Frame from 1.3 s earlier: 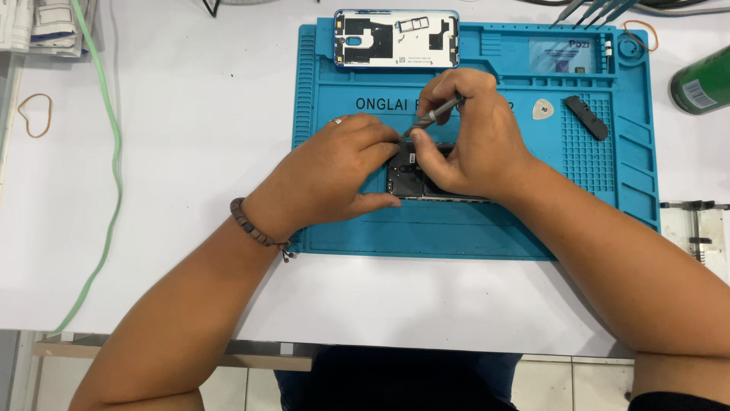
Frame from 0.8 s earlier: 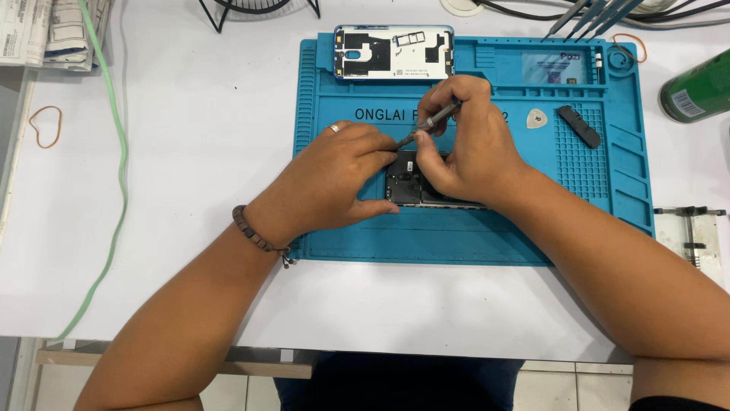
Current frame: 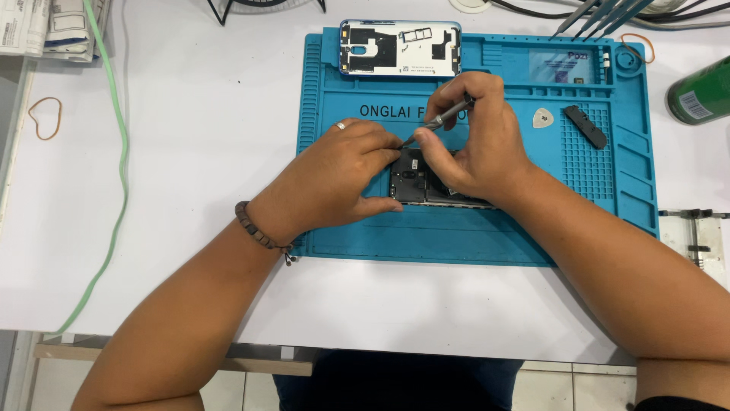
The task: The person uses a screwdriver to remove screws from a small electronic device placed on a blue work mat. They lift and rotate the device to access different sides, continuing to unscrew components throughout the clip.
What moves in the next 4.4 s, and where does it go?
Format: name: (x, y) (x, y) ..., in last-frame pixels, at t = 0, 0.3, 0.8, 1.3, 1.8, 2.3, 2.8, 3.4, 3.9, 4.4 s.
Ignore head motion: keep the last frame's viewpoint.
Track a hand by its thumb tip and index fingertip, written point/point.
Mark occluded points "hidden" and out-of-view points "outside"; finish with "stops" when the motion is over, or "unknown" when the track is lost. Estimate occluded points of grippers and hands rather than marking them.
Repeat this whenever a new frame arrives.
gray precision screwdriver: (437, 121) (438, 119) (436, 122) (442, 115) (438, 117) (479, 88) (485, 90) (437, 128) (428, 131) (420, 130)
left hand: (399, 212)/(400, 160) (400, 213)/(399, 158) (398, 212)/(400, 160) (396, 177)/(388, 154) (388, 161)/(397, 136) (377, 116)/(363, 130) (382, 61)/(395, 43) (405, 213)/(399, 155) (398, 209)/(386, 167) (395, 210)/(376, 181)
right hand: (419, 131)/(449, 96) (417, 120)/(451, 93) (415, 129)/(446, 88) (427, 115)/(453, 80) (426, 117)/(451, 81) (468, 82)/(510, 53) (473, 85)/(513, 55) (422, 124)/(447, 100) (402, 135)/(440, 106) (407, 138)/(427, 106)

